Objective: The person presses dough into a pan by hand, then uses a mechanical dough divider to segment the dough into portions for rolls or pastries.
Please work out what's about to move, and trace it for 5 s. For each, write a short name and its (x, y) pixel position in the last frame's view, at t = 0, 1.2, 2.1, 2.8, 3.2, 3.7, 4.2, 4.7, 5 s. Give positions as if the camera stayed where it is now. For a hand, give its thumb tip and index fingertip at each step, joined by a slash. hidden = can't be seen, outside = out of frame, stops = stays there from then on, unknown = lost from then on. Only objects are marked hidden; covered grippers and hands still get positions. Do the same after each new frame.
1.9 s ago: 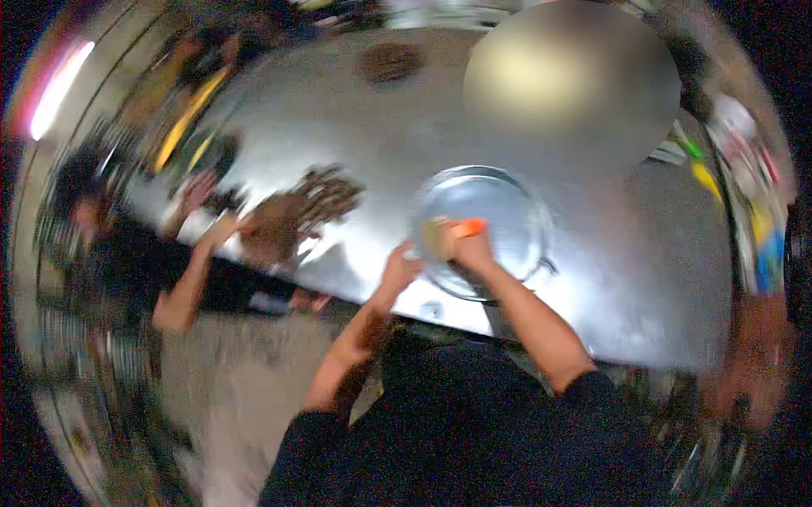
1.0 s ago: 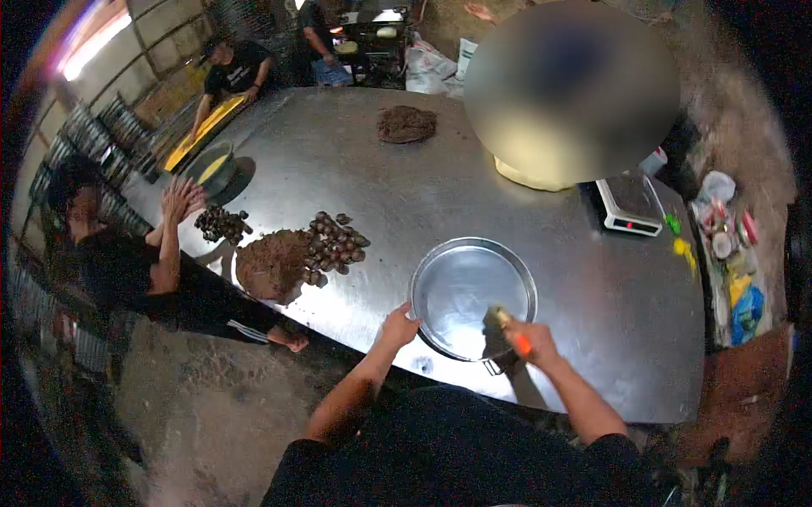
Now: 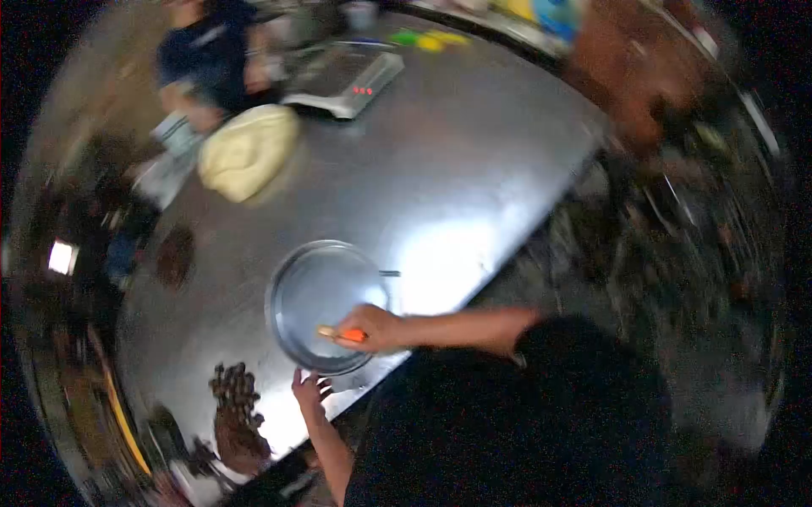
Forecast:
round metal pan with handle: (329, 307) (337, 282) stops
brush with orange-tipped handle: (336, 333) (484, 239) (463, 249) (466, 271) (492, 150) (402, 165) (431, 190) (420, 188) (438, 183)
left hand: (318, 376)/(301, 371) (363, 447)/(357, 449) (422, 455)/(423, 453) (395, 438)/(396, 439) (353, 360)/(350, 372) (356, 359)/(358, 369) (352, 350)/(354, 373) (356, 359)/(359, 383) (358, 358)/(366, 377)
right hand: (349, 348)/(342, 344) (482, 267)/(484, 258) (459, 299)/(449, 291) (460, 305)/(454, 298) (491, 160)/(488, 153) (411, 161)/(406, 156) (444, 179)/(439, 178) (438, 179)/(430, 170) (455, 176)/(447, 169)

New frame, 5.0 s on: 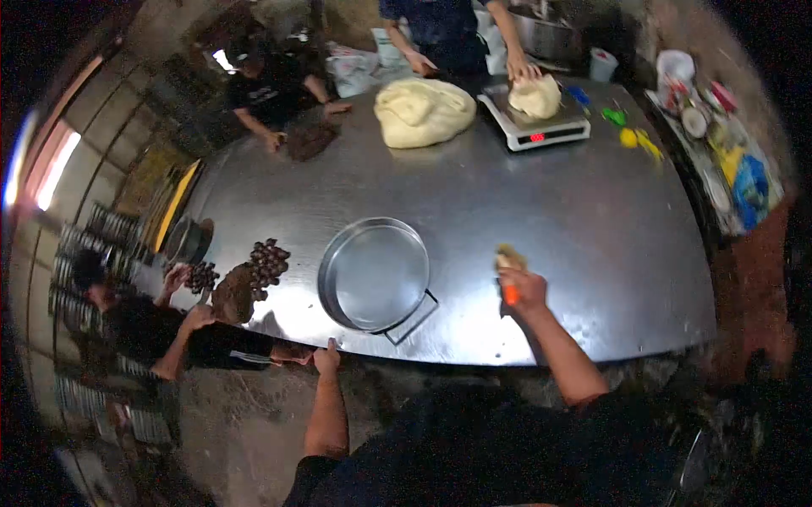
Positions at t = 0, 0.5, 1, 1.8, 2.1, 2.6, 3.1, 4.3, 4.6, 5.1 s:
round metal pan with handle: (374, 275) (374, 275) (374, 275) (347, 244) (339, 217) (332, 172) (331, 162) (330, 167) (328, 202) (346, 281)
brush with orange-tipped handle: (509, 270) (582, 290) (529, 298) (541, 297) stops
flat round of pale dough: hidden hidden hidden hidden hidden hidden hidden (318, 166) (314, 204) (332, 280)
left hand: (333, 338)/(328, 353) (357, 431)/(354, 429) (321, 452)/(324, 448) (303, 430)/(307, 429) (284, 403)/(290, 403) (295, 430)/(301, 433) (201, 274)/(207, 278) (310, 430)/(311, 435) (255, 332)/(259, 331) (322, 304)/(314, 265)
right hand: (502, 284)/(502, 272) (564, 309)/(570, 299) (480, 344)/(477, 326) (362, 283)/(362, 289) (346, 255)/(346, 260) (335, 203)/(333, 207) (334, 189)/(333, 195) (335, 186)/(340, 196) (338, 235)/(341, 246) (329, 273)/(339, 248)

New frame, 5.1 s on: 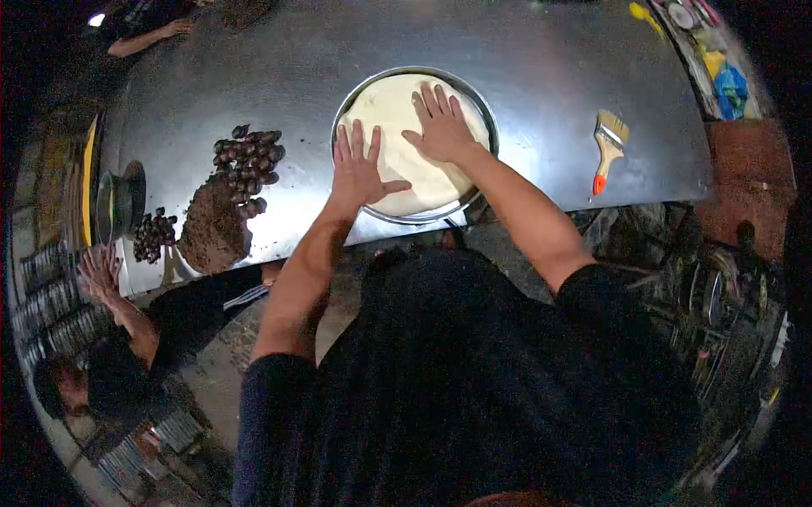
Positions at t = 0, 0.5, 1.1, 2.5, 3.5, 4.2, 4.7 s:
round metal pan with handle: (415, 144) (404, 145) (414, 142) (414, 173) (410, 162) (420, 182) (433, 212)
flat round of pale dough: (412, 144) (402, 145) (411, 142) (414, 174) (409, 164) (420, 184) (436, 218)
left hand: (408, 184)/(376, 128) (412, 185)/(369, 148) (433, 201)/(409, 148) (402, 180)/(374, 151) (409, 188)/(385, 167) (440, 226)/(389, 174) (338, 243)/(344, 239)
right hand: (407, 134)/(415, 96) (412, 137)/(409, 99) (416, 127)/(424, 89) (432, 153)/(434, 121) (419, 129)/(425, 145) (479, 166)/(492, 127) (491, 253)/(527, 249)

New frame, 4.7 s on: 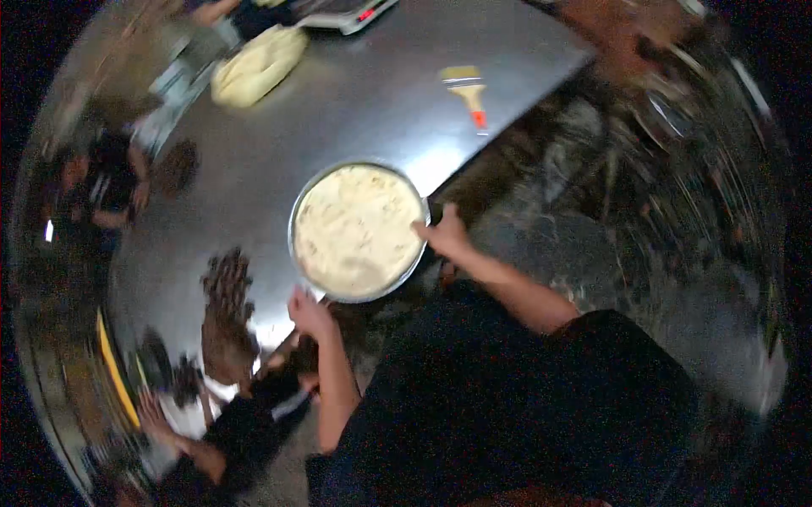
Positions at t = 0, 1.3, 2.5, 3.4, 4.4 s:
round metal pan with handle: (359, 231) (657, 144) (657, 131) stops
flat round of pale dough: (359, 231) (663, 140) hidden hidden hidden
long metal lever of the dough divider: hidden (683, 38) (710, 41) (733, 118) (700, 127)
left hand: (296, 287)/(303, 285) (642, 110)/(637, 117) (690, 66)/(679, 52) (686, 54)/(672, 53) (684, 53)/(672, 52)
right hand: (415, 225)/(448, 205) (693, 175)/(688, 176) unknown

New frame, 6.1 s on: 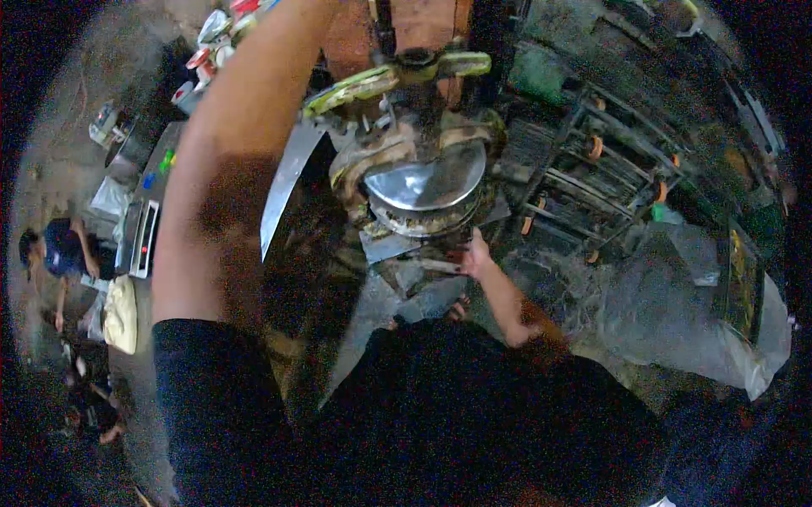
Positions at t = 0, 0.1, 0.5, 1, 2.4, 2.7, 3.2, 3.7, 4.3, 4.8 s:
round metal pan with handle: hidden (426, 230) (444, 251) (372, 416) outside outside (160, 499) (146, 490) (137, 441) (188, 420)
flat round of pale dough: hidden hidden (446, 253) (373, 425) outside outside (164, 503) (169, 493) stops

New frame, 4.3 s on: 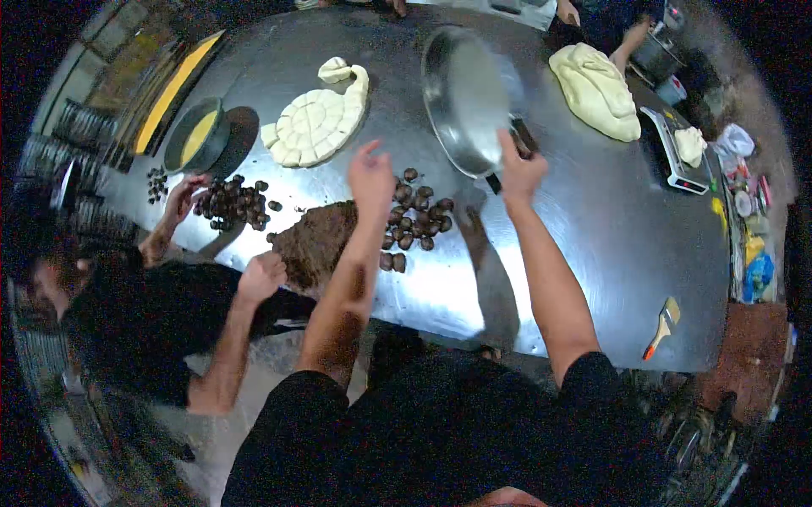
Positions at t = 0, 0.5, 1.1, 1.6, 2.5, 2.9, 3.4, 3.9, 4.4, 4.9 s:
round metal pan with handle: (467, 104) (612, 269) (587, 265) (606, 286) (611, 281) (612, 284) (613, 287) (610, 304) (583, 234) (543, 126)
brush with orange-tipped handle: (664, 326) (664, 326) (674, 311) (683, 302) (624, 293) (601, 234) (586, 303) (657, 299) (654, 285) (654, 285)
left hand: (387, 158)/(381, 147) (560, 248)/(540, 235) (554, 259)/(549, 246) (566, 281)/(561, 261) (577, 269)/(571, 258) (578, 271)/(572, 262) (576, 274)/(571, 264) (574, 286)/(567, 277) (482, 286)/(474, 274) (241, 238)/(245, 225)
right hand: (505, 132)/(508, 137) (651, 298)/(642, 310) (668, 335)/(671, 336) (695, 304)/(694, 305) (636, 305)/(637, 302) (623, 243)/(620, 247) (612, 311)/(607, 308) (666, 326)/(673, 319) (590, 296)/(586, 300) (550, 167)/(545, 172)

